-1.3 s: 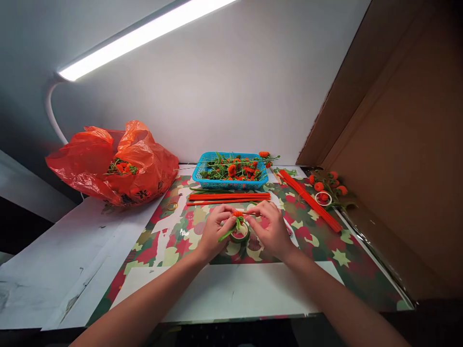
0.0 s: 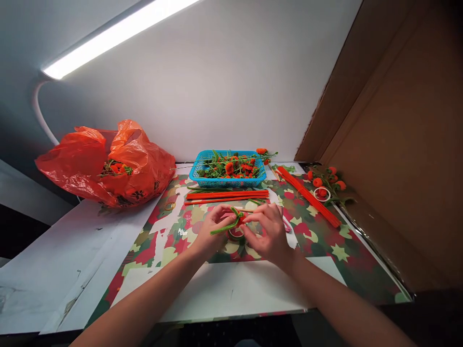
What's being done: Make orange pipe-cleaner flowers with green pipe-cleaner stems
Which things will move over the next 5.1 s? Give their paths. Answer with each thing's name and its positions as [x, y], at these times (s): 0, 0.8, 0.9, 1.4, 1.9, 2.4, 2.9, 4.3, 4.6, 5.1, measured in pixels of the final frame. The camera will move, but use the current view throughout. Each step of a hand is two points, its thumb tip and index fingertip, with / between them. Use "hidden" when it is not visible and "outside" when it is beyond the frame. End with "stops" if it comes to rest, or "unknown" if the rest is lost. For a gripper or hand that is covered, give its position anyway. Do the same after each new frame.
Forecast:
left hand: [240, 215]/[236, 213] [241, 222]/[240, 222] [242, 223]/[242, 223] [242, 222]/[244, 220] [239, 217]/[240, 219] [238, 215]/[237, 215] [235, 218]/[236, 221] [237, 212]/[234, 212] [240, 216]/[241, 217] [242, 219]/[237, 221]
right hand: [242, 224]/[242, 223] [238, 226]/[244, 233] [238, 225]/[245, 232] [238, 225]/[242, 229] [240, 224]/[243, 228] [243, 220]/[243, 222] [243, 216]/[243, 223] [243, 217]/[240, 216] [247, 217]/[241, 218] [246, 216]/[243, 218]

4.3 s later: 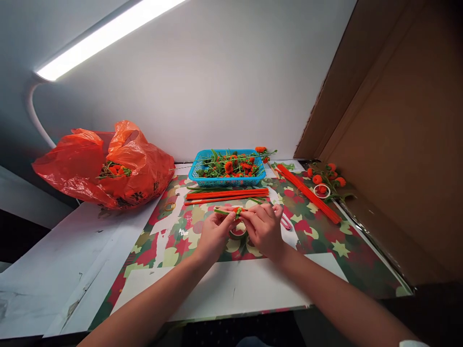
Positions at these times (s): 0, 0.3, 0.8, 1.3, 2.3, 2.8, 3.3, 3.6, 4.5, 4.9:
orange pipe-cleaner flower with green stem: [237, 213] [240, 216] [237, 214] [241, 216] [242, 216] [240, 214] [241, 222] [241, 220] stops
left hand: [238, 211]/[235, 211] [240, 215]/[241, 216] [243, 218]/[237, 220] [242, 221]/[239, 219] [243, 218]/[239, 222] [240, 217]/[235, 222] [243, 222]/[236, 228] [242, 220]/[235, 226] [242, 222]/[239, 230] [241, 219]/[237, 221]
right hand: [244, 216]/[240, 215] [247, 216]/[242, 217] [246, 215]/[243, 217] [246, 216]/[245, 220] [244, 215]/[246, 222] [244, 218]/[242, 217] [247, 221]/[245, 225] [247, 220]/[244, 222] stops

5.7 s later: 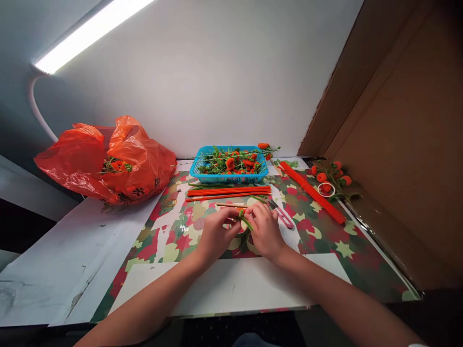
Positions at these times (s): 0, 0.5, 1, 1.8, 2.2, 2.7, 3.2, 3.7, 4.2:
orange pipe-cleaner flower with green stem: [242, 215] [241, 211] [241, 212] [244, 215] [244, 216] [245, 220] stops
left hand: [238, 221]/[243, 218] [244, 216]/[243, 211] [243, 212]/[235, 214] [242, 219]/[241, 227] [248, 219]/[238, 224] [246, 221]/[238, 225] [241, 214]/[237, 221] [243, 217]/[240, 221] [245, 219]/[245, 220]
right hand: [248, 213]/[245, 218] [247, 212]/[247, 216] [248, 212]/[245, 214] [247, 209]/[247, 217] [252, 206]/[247, 207] [249, 211]/[256, 219] [250, 223]/[253, 228] [247, 225]/[248, 225] [250, 221]/[249, 224]

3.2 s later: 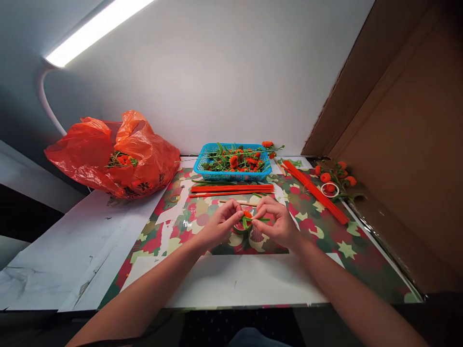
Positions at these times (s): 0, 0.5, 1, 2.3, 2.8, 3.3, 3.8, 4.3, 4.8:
orange pipe-cleaner flower with green stem: [246, 221] [247, 222] [248, 220] [246, 218] [246, 217] [245, 215] [245, 210] [246, 216] [247, 216]
left hand: [245, 211]/[240, 217] [246, 214]/[243, 218] [249, 216]/[248, 217] [247, 217]/[249, 221] [247, 215]/[248, 220] [245, 212]/[244, 215] [245, 213]/[243, 216] [246, 216]/[251, 212] [245, 212]/[248, 215]
right hand: [253, 220]/[256, 225] [250, 222]/[251, 222] [253, 218]/[252, 222] [247, 220]/[251, 227] [247, 218]/[251, 227] [254, 215]/[249, 220] [252, 212]/[249, 217] [252, 215]/[249, 221] [253, 216]/[249, 222]

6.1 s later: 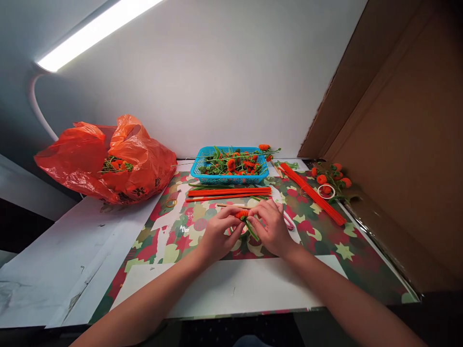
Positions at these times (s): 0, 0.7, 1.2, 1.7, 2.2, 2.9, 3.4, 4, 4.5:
left hand: [244, 223]/[247, 231] [244, 224]/[243, 229] [247, 221]/[242, 232] [244, 219]/[244, 229] [246, 223]/[251, 228] [244, 215]/[240, 210] [246, 217]/[242, 214] [245, 219]/[245, 216] [240, 219]/[248, 213]
right hand: [249, 215]/[250, 220] [250, 221]/[244, 222] [250, 214]/[250, 220] [248, 213]/[249, 220] [252, 213]/[250, 220] [249, 214]/[248, 217] [243, 225]/[244, 221] [249, 215]/[257, 230] [247, 217]/[251, 225]

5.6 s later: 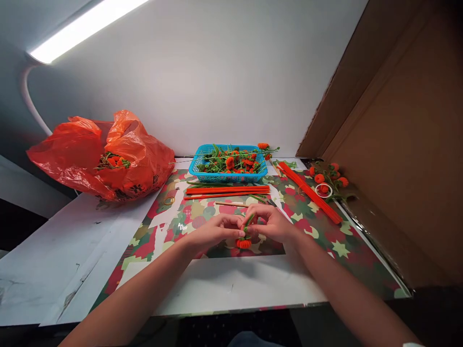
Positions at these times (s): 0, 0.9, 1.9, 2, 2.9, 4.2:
orange pipe-cleaner flower with green stem: [245, 236] [242, 245] [235, 242] [235, 243] [232, 243] [240, 219]
left hand: [248, 234]/[244, 237] [236, 248]/[236, 254] [238, 237]/[234, 240] [238, 240]/[236, 242] [233, 241]/[229, 242] [240, 222]/[243, 214]
right hand: [244, 229]/[242, 227] [248, 246]/[246, 254] [244, 244]/[244, 235] [244, 242]/[240, 227] [237, 234]/[238, 239] [250, 216]/[250, 223]

